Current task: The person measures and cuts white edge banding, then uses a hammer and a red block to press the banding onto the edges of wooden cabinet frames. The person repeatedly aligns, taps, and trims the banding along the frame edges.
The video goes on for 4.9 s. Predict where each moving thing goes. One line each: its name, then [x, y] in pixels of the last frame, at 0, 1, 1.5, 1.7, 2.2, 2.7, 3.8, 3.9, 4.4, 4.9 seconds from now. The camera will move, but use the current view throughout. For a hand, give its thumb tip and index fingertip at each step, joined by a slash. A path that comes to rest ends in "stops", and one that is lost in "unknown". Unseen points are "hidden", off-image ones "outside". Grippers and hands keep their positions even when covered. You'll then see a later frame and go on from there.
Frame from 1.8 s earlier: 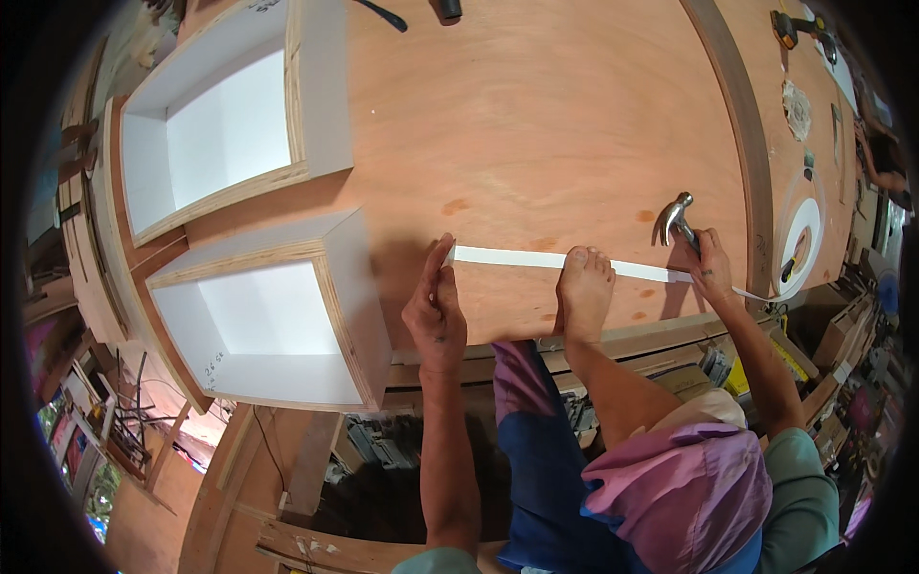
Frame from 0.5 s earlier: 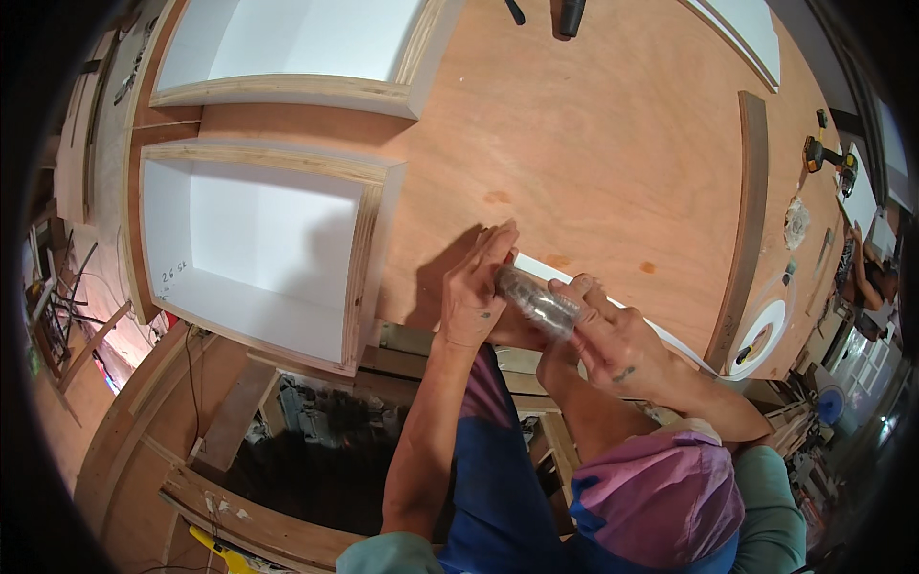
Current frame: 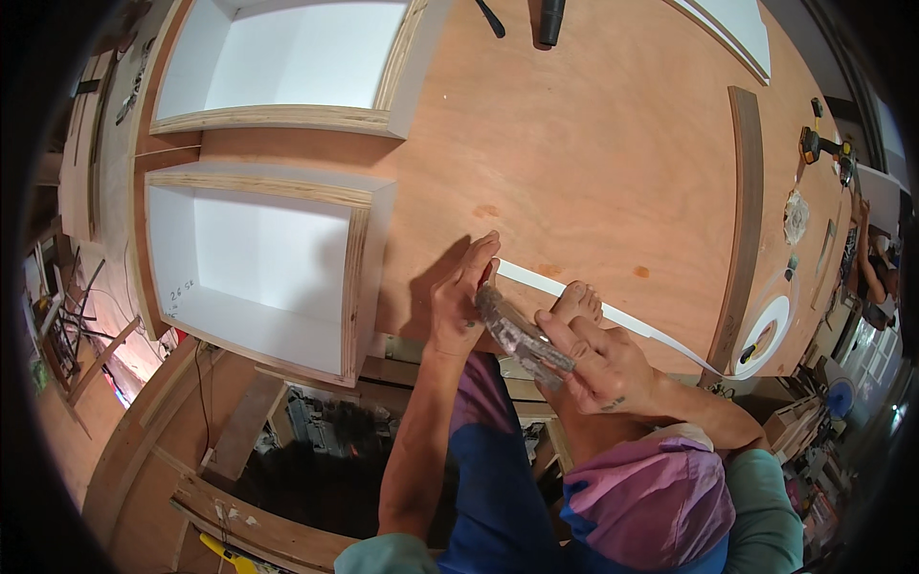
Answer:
steel claw hammer: [534, 344] [647, 226] stops
flat metal blade with red end: hidden [471, 126] [613, 265] [640, 296] [621, 335] [619, 340] [646, 332] [650, 321] [633, 296] [517, 257]
short white edge banding strip: [553, 287] [553, 287] [553, 287] [550, 284] [556, 284] [555, 284] [550, 287] [587, 325] stops
left hand: [493, 264]/[498, 241] [481, 126]/[480, 118] [479, 260]/[484, 240] [459, 262]/[469, 245] [458, 260]/[464, 248] [458, 259]/[462, 248] [472, 267]/[473, 252] [499, 288]/[500, 265] [526, 291]/[523, 262] [534, 297]/[523, 269]
right hand: [564, 343]/[540, 300] [617, 251]/[635, 214] [619, 277]/[618, 269] [646, 302]/[645, 303] [628, 342]/[624, 342] [624, 348]/[621, 348] [640, 341]/[640, 334] [645, 334]/[647, 326] [619, 308]/[630, 294] [531, 256]/[522, 244]

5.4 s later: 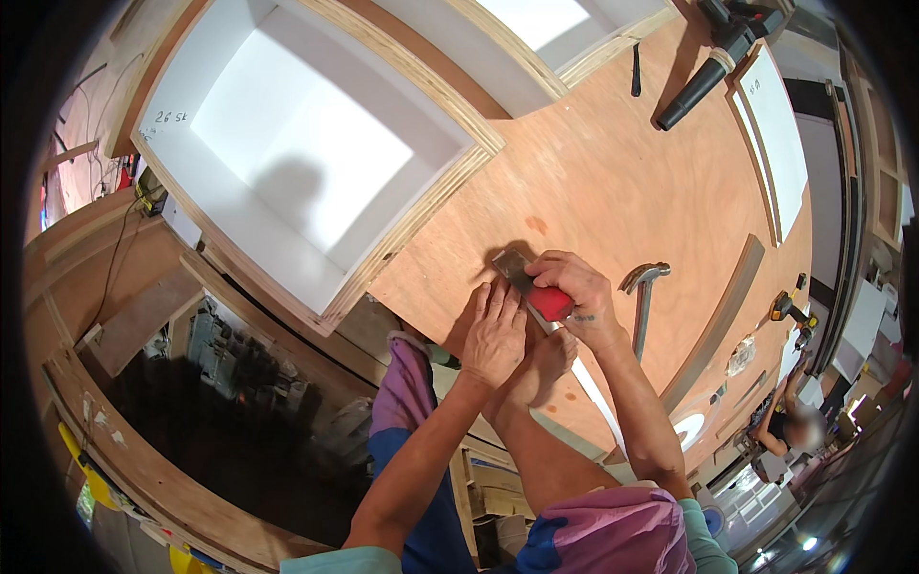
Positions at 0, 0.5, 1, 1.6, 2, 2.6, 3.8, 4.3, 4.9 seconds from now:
steel claw hammer: [643, 304] [643, 304] [643, 304] [643, 304] [644, 303] [642, 304] [646, 305] [609, 321] [583, 368]
left hand: [520, 323]/[519, 301] [507, 311]/[498, 287] [507, 301]/[503, 281] [547, 324]/[543, 296] [564, 325]/[558, 296] [529, 343]/[530, 319] [524, 321]/[534, 298] [520, 323]/[530, 303] [508, 319]/[519, 289]
right hand: [537, 299]/[543, 281] [536, 304]/[529, 283] [535, 301]/[534, 280] [565, 296]/[563, 261] [636, 330]/[656, 311] [636, 331]/[647, 311] [637, 331]/[647, 315] [600, 351]/[604, 351] [586, 393]/[589, 383]

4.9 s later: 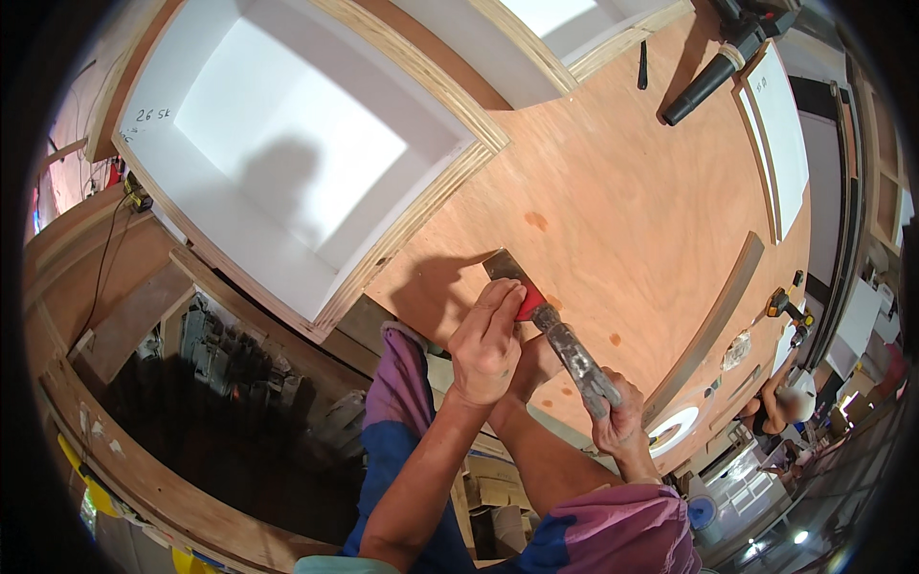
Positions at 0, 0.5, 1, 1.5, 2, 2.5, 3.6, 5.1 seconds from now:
steel claw hammer: [582, 370] [580, 420] [574, 400] [587, 393] [591, 377] [569, 382] [638, 342] [638, 342]
flat metal blade with red end: [515, 284] [516, 286] [510, 286] [516, 282] [518, 282] [516, 283] [607, 398] [595, 408]
left hand: [506, 318]/[518, 289] [503, 313]/[515, 289] [497, 319]/[512, 293] [508, 319]/[521, 285] [505, 319]/[522, 284] [503, 320]/[519, 285] [584, 429]/[608, 427] [562, 380]/[564, 377]
right hand: [584, 396]/[587, 385] [577, 432]/[587, 403] [575, 417]/[585, 393] [582, 412]/[589, 388] [596, 396]/[594, 393] [579, 399]/[582, 383] [604, 397]/[587, 387] [592, 422]/[590, 417]

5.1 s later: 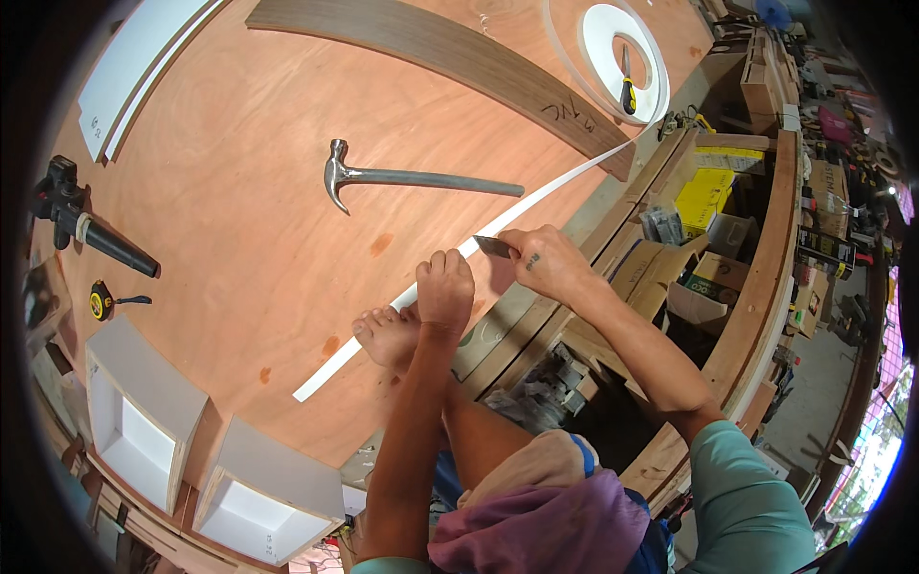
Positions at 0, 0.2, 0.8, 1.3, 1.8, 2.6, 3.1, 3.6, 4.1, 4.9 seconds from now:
steel claw hammer: [409, 178] [409, 178] [409, 178] [409, 178] [409, 178] [409, 178] [409, 178] [396, 177] [624, 290] [638, 336]
flat metal blade with red end: [497, 247] [492, 248] [478, 238] [467, 241] [478, 252] [490, 236] [498, 233] [523, 246] [505, 253] [498, 258]
left hand: [461, 273]/[459, 267] [460, 275]/[459, 267] [456, 278]/[454, 267] [463, 280]/[458, 273] [466, 302]/[449, 275] [505, 267]/[495, 231] [505, 263]/[497, 230] [503, 266]/[496, 235] [500, 269]/[490, 239] [494, 268]/[489, 240]
right hand: [515, 256]/[511, 252] [509, 256]/[505, 253] [496, 244]/[500, 243] [495, 249]/[498, 248] [493, 255]/[498, 254] [507, 240]/[515, 236] [509, 237]/[517, 233] [431, 197]/[435, 177] [599, 345]/[601, 328] [611, 378]/[591, 354]

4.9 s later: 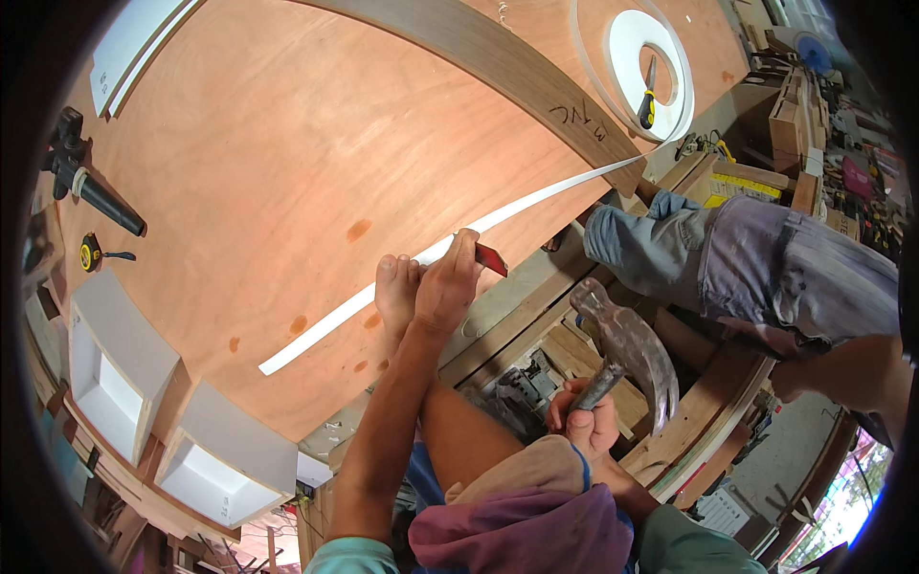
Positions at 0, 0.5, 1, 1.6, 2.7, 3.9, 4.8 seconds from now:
steel claw hammer: [610, 370] [615, 358] [536, 320] [550, 319] [449, 137] stops
flat metal blade with red end: [487, 257] [487, 258] [487, 254] [491, 258] [451, 262] [372, 179] [372, 179]
short white edge banding strip: [362, 298] [362, 298] [362, 298] [362, 298] [362, 298] [242, 237] [214, 260]
long white edge banding from the roll: hidden hidden hidden hidden [605, 194] [596, 195] [763, 151]
left hand: [477, 269]/[476, 239] [478, 270]/[474, 241] [476, 267]/[474, 234] [480, 270]/[476, 239] [479, 306]/[492, 275] [219, 328]/[208, 310] [234, 327]/[192, 334]
right hand: [573, 408]/[558, 378] [586, 409]/[572, 379] [542, 370]/[540, 352] [555, 373]/[549, 352] [495, 217]/[476, 222] [569, 190]/[583, 175] [736, 174]/[757, 141]

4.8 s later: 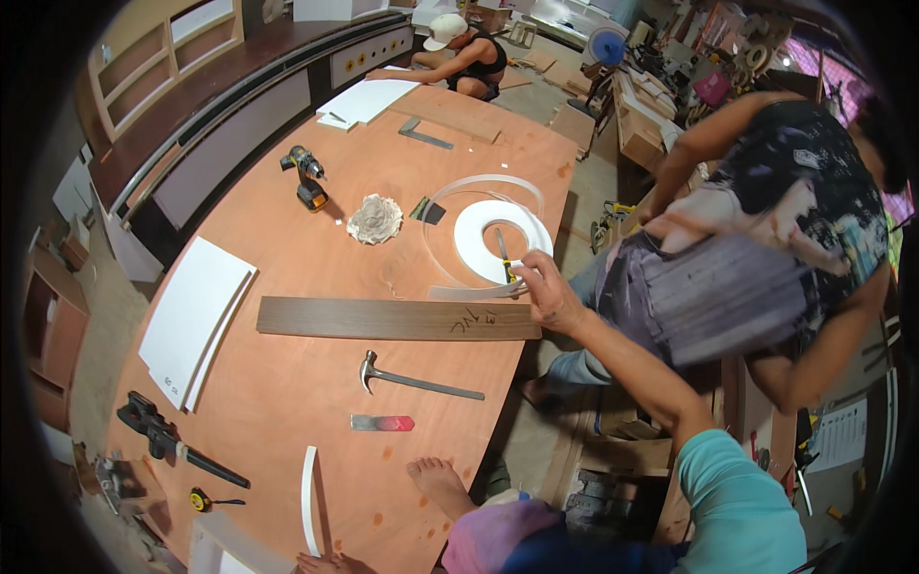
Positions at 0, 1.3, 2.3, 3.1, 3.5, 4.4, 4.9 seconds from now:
short white edge banding strip: [307, 501] [312, 523] [312, 523] [312, 523] [312, 523] [315, 524] [327, 516]
long white edge banding from the roll: [517, 281] hidden [322, 512] [410, 501] [405, 501] [382, 530] [382, 530]
right hand: [541, 290]/[522, 271] [351, 516]/[271, 412] [433, 417]/[443, 415] [498, 386]/[507, 379] [489, 387]/[494, 380] [332, 504]/[315, 509] [339, 499]/[340, 499]

